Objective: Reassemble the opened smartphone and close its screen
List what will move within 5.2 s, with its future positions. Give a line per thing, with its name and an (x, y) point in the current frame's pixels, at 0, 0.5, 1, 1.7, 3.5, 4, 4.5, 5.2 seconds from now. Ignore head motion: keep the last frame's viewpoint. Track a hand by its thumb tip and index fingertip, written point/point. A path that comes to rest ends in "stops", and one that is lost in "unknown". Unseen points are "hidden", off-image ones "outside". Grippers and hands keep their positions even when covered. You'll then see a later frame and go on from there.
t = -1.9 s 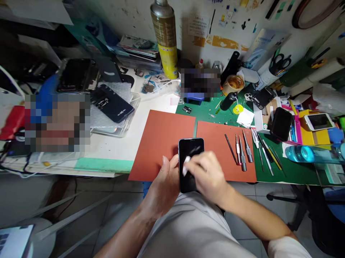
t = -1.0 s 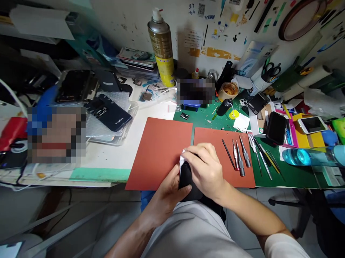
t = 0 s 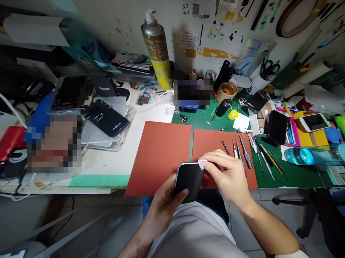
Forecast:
smartphone with blue frame: (188, 182) (186, 181) (182, 171) (181, 158) hidden hidden (171, 167) (169, 168)
small white wipe: (201, 164) (204, 168) (197, 166) (218, 182) hidden hidden (302, 173) (302, 173)
yellow rubber band: hidden hidden hidden hidden hidden (236, 99) (211, 133) (194, 140)
left hand: (188, 188)/(190, 177) (189, 186)/(188, 170) (186, 176)/(184, 160) (188, 159)/(181, 146) unknown
right hand: (203, 160)/(198, 166) (204, 166)/(199, 170) (201, 163)/(194, 166) (218, 187)/(213, 183) (221, 80)/(223, 78) (237, 97)/(235, 99) (214, 130)/(211, 134) (199, 141)/(200, 144)

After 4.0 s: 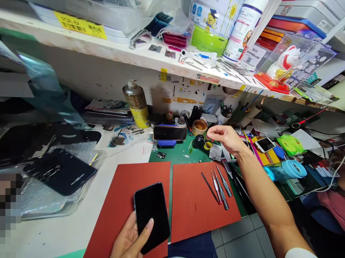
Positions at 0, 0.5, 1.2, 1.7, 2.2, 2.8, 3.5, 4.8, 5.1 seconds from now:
smartphone with blue frame: hidden (148, 219) (147, 221) (146, 228) (155, 245) (150, 257) (162, 232) (159, 225) (167, 227)
yellow rubber band: (206, 138) (191, 168) (174, 180) (176, 192) (161, 204) (174, 206) hidden (172, 196) (175, 203)
right hand: (206, 136)/(206, 137) (193, 165)/(190, 168) (179, 180)/(180, 183) (176, 190)/(175, 175) (162, 214)/(162, 202) (179, 201)/(177, 192) (183, 230)/(182, 190) (210, 185)/(218, 165) (205, 180)/(214, 164)

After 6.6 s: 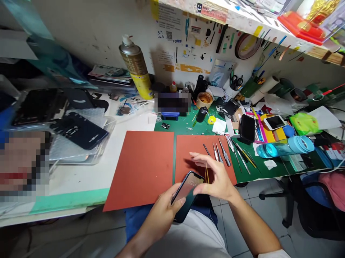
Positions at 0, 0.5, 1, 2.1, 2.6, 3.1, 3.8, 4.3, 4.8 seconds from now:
smartphone with blue frame: (185, 196) (184, 194) (175, 186) (181, 187) (187, 191) (182, 183) (185, 187) (186, 184) (191, 179)
yellow rubber band: (206, 173) (195, 185) (181, 169) (187, 166) (196, 180) (196, 169) (196, 173) (196, 168) (194, 166)
left hand: (188, 197)/(187, 183) (183, 200)/(187, 188) (174, 187)/(174, 173) (186, 186)/(188, 175) (189, 199)/(192, 189) (186, 181)/(184, 171) (186, 191)/(187, 180) (189, 183)/(188, 174) (189, 184)/(188, 177)
right hand: (191, 193)/(194, 159) (187, 203)/(183, 176) (196, 184)/(192, 171) (204, 189)/(200, 187) (187, 200)/(181, 169) (213, 168)/(206, 162) (197, 182)/(196, 153) (217, 167)/(212, 170) (210, 159)/(214, 146)

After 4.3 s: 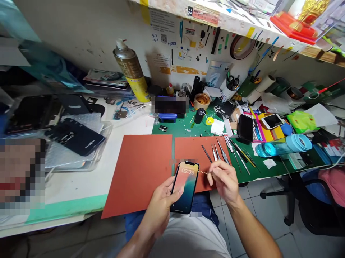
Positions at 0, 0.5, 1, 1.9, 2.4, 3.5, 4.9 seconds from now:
smartphone with blue frame: (184, 187) (190, 182) (190, 184) (189, 185) (189, 184) (165, 170) (176, 192)
yellow rubber band: (194, 170) (193, 168) (201, 175) hidden hidden (149, 155) (170, 213)
left hand: (188, 186)/(187, 176) (188, 187)/(187, 179) (174, 196)/(190, 181) (167, 200)/(190, 183) (166, 200)/(190, 183) (167, 171)/(160, 158) (183, 183)/(186, 171)
right hand: (215, 168)/(211, 171) (208, 160)/(212, 147) (198, 187)/(199, 152) (198, 192)/(192, 181) (201, 186)/(193, 187) (175, 181)/(186, 169) (173, 180)/(175, 174)

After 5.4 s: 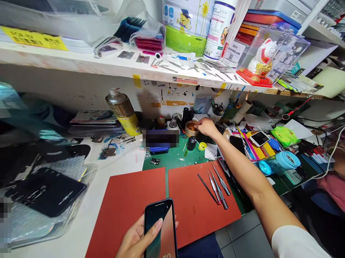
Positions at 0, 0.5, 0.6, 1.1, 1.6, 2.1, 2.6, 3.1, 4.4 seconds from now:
smartphone with blue frame: (166, 243) (159, 237) (158, 236) (158, 251) outside (153, 255) outside outside (193, 250)
yellow rubber band: hidden hidden hidden (174, 205) (168, 234) (161, 223) (169, 233) (177, 243) (193, 249)

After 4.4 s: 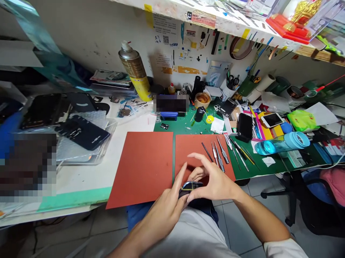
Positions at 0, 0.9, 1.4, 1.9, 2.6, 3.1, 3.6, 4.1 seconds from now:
smartphone with blue frame: (190, 190) (182, 196) (178, 196) (183, 198) (181, 195) (173, 172) (164, 173) (166, 174)
yellow rubber band: hidden (172, 216) (175, 220) (180, 223) (178, 215) (156, 181) (147, 163) (152, 163)
yellow rubber band: (190, 187) (189, 181) (181, 175) (184, 175) (183, 176) (193, 160) (180, 183) (181, 187)
left hand: (190, 194)/(185, 169) (190, 187)/(188, 165) (186, 179)/(188, 171) (188, 180)/(192, 173) (189, 178)/(189, 172) (128, 167)/(163, 158) (162, 172)/(156, 158) (166, 174)/(163, 163)
right hand: (187, 203)/(187, 158) (197, 167)/(191, 163) (199, 181)/(192, 179) (203, 179)/(199, 172) (202, 167)/(198, 166) (198, 165)/(193, 167) (191, 175)/(182, 173) (185, 174)/(184, 182)

